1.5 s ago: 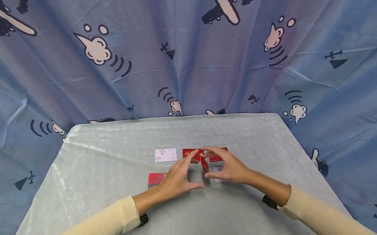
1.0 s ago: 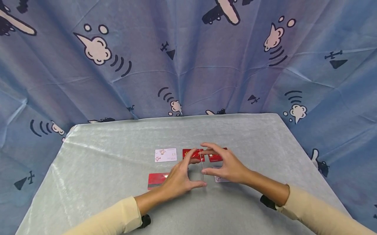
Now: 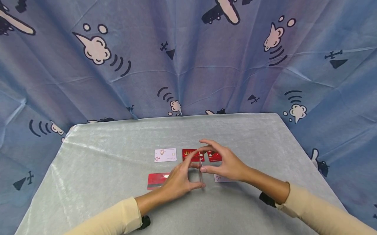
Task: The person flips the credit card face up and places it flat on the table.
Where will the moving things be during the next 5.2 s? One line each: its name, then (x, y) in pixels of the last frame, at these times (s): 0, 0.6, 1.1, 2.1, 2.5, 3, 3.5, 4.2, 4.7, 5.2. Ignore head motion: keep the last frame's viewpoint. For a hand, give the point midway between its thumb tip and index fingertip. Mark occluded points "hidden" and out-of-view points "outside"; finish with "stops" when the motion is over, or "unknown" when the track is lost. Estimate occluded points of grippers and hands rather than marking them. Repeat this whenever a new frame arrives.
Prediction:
white card with red circle: (200, 167) (202, 169) (201, 170) (196, 173) (194, 173) (194, 173) (195, 172) (191, 170) stops
left hand: (209, 167) (208, 168) (201, 169) (194, 171) (194, 172) (194, 173) (193, 173) (181, 171) (165, 174) (161, 176)
right hand: (206, 155) (206, 155) (212, 160) (210, 171) (209, 173) (208, 174) (208, 174) (195, 172) (181, 176) (174, 179)

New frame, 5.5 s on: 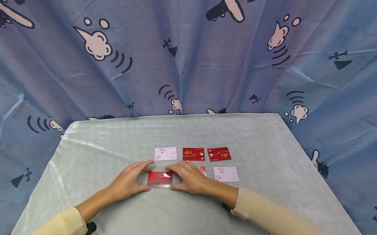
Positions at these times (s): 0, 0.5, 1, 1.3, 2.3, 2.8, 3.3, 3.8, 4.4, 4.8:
red VIP card: (160, 180) (160, 180) (162, 180) (162, 179) (165, 177) (168, 178) (168, 179) (167, 177) (169, 179) (171, 178)
left hand: (160, 174) (159, 175) (160, 174) (160, 174) (166, 170) stops
right hand: (174, 178) (173, 178) (174, 178) (174, 177) (174, 175) (174, 176) (173, 175) (167, 172) (167, 171) (169, 168)

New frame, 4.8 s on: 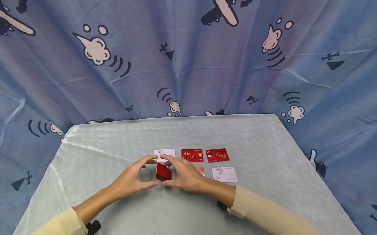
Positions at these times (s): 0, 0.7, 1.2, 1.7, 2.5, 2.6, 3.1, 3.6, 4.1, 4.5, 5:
left hand: (165, 170) (167, 170) (169, 171) (168, 171) (170, 174) (169, 174) (166, 173) (158, 172) (158, 173) (158, 176) (159, 177)
right hand: (167, 169) (162, 166) (162, 167) (160, 167) (156, 166) (156, 165) (161, 165) (170, 166) (174, 171) (174, 174) (174, 177)

